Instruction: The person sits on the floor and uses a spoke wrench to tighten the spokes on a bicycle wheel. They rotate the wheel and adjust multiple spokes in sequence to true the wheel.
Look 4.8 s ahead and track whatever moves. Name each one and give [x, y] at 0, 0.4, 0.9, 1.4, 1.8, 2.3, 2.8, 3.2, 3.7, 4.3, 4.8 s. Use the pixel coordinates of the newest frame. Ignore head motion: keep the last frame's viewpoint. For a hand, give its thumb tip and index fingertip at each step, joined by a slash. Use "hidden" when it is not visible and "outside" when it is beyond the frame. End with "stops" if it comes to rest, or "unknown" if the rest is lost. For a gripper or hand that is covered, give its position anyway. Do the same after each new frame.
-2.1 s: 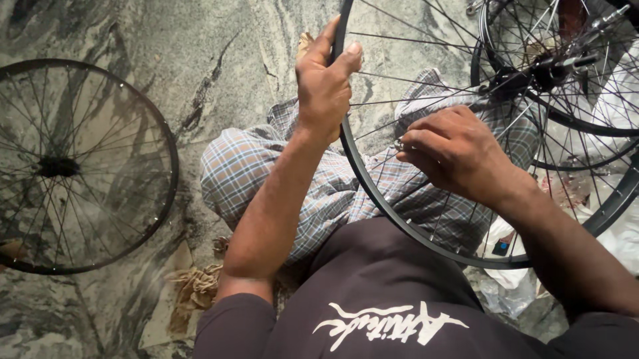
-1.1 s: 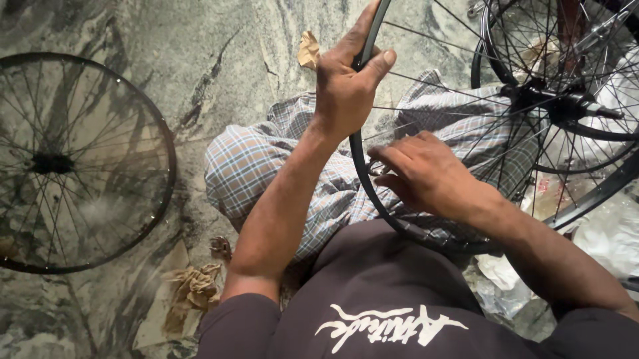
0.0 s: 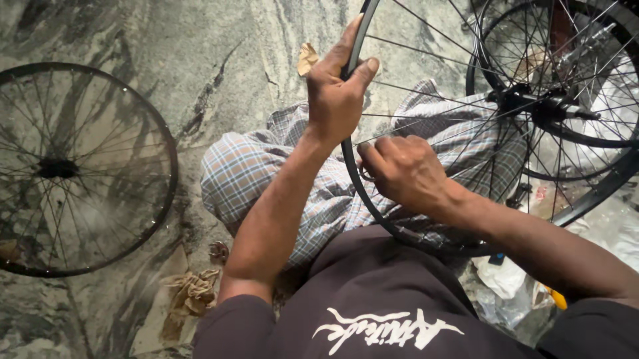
black spoked bicycle wheel: [533, 105] [533, 103] [533, 108] [520, 98] [528, 94] [536, 97] [552, 110] [563, 118] [556, 122] stops
small round metal spoke wrench: [364, 170] [364, 167] [382, 141] [366, 169] [367, 174] [373, 169] [364, 160] [370, 172] stops
left hand: [373, 59]/[354, 11] [376, 59]/[357, 13] [372, 67]/[356, 23] [362, 46]/[345, 3] [363, 46]/[350, 21] [331, 39]/[349, 31] [351, 102]/[351, 96] [360, 67]/[351, 34] [376, 69]/[370, 34] [383, 55]/outside [396, 33]/outside
right hand: [363, 159]/[363, 146] [376, 175]/[375, 162] [384, 154]/[388, 145] [360, 176]/[357, 155] [369, 179]/[370, 163] [370, 171]/[367, 154] [368, 157]/[368, 153] [376, 166]/[373, 160] stops

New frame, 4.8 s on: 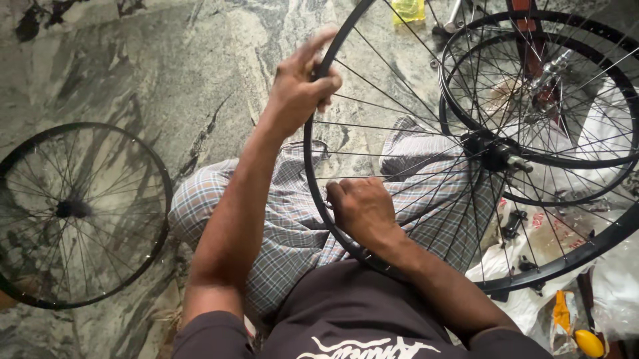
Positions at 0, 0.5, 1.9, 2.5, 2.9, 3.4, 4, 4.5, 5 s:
black spoked bicycle wheel: [487, 151] [476, 150] [473, 148] [469, 147] [474, 149] [475, 139] [478, 118] [383, 69] [336, 75]
small round metal spoke wrench: [329, 203] [323, 216] [324, 216] [325, 217] [329, 221] [330, 211] [340, 243] hidden hidden
left hand: [332, 83]/[330, 35] [329, 66]/[324, 35] [311, 34]/[324, 40] [323, 76]/[316, 48] [322, 71]/[313, 49] [331, 73]/[327, 46] [293, 87]/[275, 19] [327, 18]/outside [344, 56]/outside
right hand: [333, 202]/[330, 194] [329, 217]/[326, 207] [333, 214]/[329, 203] [331, 217]/[329, 208] [330, 220]/[331, 209] [333, 218]/[330, 205] [339, 256]/[338, 244] [305, 217]/[305, 209] [303, 183]/[299, 176]

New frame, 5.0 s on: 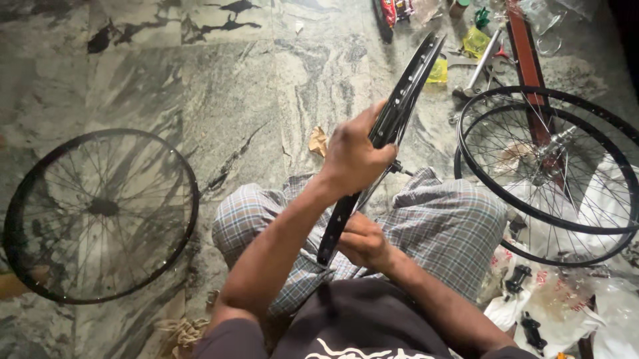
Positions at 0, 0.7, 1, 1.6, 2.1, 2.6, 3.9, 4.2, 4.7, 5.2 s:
black spoked bicycle wheel: [381, 155] [401, 153] [417, 169] [418, 171] [418, 176] [412, 180] [413, 167] stops
small round metal spoke wrench: hidden [392, 249] [491, 192] [462, 156] [457, 164] [451, 172] [444, 152] [439, 151] [438, 159] [438, 170]
left hand: [391, 140]/[389, 92] [425, 177]/[412, 155] [432, 195]/[426, 164] [414, 179]/[426, 148] [406, 181]/[427, 150] [421, 196]/[428, 157] [434, 166]/[421, 134] [430, 167]/[419, 132] [424, 173]/[417, 139] [435, 180]/[423, 143]
right hand: [331, 239]/[330, 233] [386, 244]/[390, 241] [490, 199]/[496, 190] [475, 166]/[466, 154] [460, 165]/[458, 151] [461, 177]/[451, 160] [438, 155]/[452, 145] [441, 156]/[452, 143] [437, 153]/[445, 150] [435, 165]/[444, 155]

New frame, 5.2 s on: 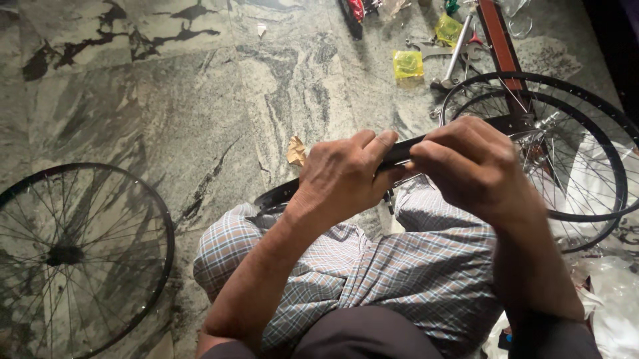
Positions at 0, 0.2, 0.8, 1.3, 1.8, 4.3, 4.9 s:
black spoked bicycle wheel: [383, 168] [384, 169] [378, 151] [400, 124] [543, 84] [456, 158] [459, 163]
small round metal spoke wrench: [411, 163] [426, 149] [466, 113] [397, 153] hidden [383, 208] [374, 236]
left hand: [410, 175]/[391, 133] [410, 183]/[393, 142] [389, 127]/[410, 89] [393, 134]/[394, 74] [325, 82]/[286, 18] [344, 129]/[347, 130] [336, 130]/[327, 138]
right hand: [407, 158]/[416, 144] [472, 100]/[472, 99] [481, 111]/[480, 107] [405, 148]/[403, 151] [544, 119]/[537, 127] [379, 215]/[384, 206] [388, 256]/[370, 243]

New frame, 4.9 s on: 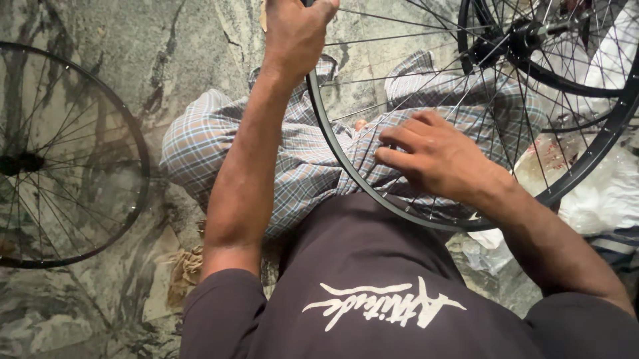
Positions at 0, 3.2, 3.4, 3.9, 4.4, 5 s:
small round metal spoke wrench: [384, 150] [381, 178] [355, 138] [338, 145] [348, 147] [349, 148]
right hand: [400, 171]/[380, 159] [390, 192]/[390, 178] [368, 154]/[369, 144] [350, 153]/[341, 141] [355, 155]/[349, 138] [357, 156]/[349, 138]

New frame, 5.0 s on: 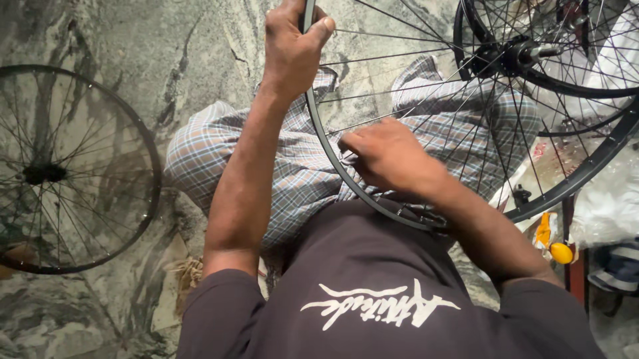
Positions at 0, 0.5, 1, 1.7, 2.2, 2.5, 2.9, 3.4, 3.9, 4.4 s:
black spoked bicycle wheel: [502, 58] [499, 62] [498, 64] [495, 60] [492, 64] [495, 64] [496, 62] [476, 65] [490, 65] [489, 63]
small round metal spoke wrench: [347, 157] [347, 161] [346, 161] [349, 150] [349, 152] [347, 152] [349, 158] [350, 171] [370, 153] [353, 153]
left hand: [330, 23]/[319, 27] [329, 22]/[319, 27] [334, 22]/[323, 29] [334, 20]/[324, 27] [334, 20]/[324, 24] [336, 21]/[329, 24] [336, 24]/outside outside [328, 9]/outside [335, 8]/outside
right hand: [356, 164]/[347, 146] [361, 174]/[343, 150] [354, 164]/[349, 153] [350, 164]/[357, 153] [353, 159]/[350, 145] [358, 161]/[346, 149] [357, 170]/[354, 157] [361, 183]/[344, 160] [367, 165]/[369, 159] [352, 160]/[345, 141]

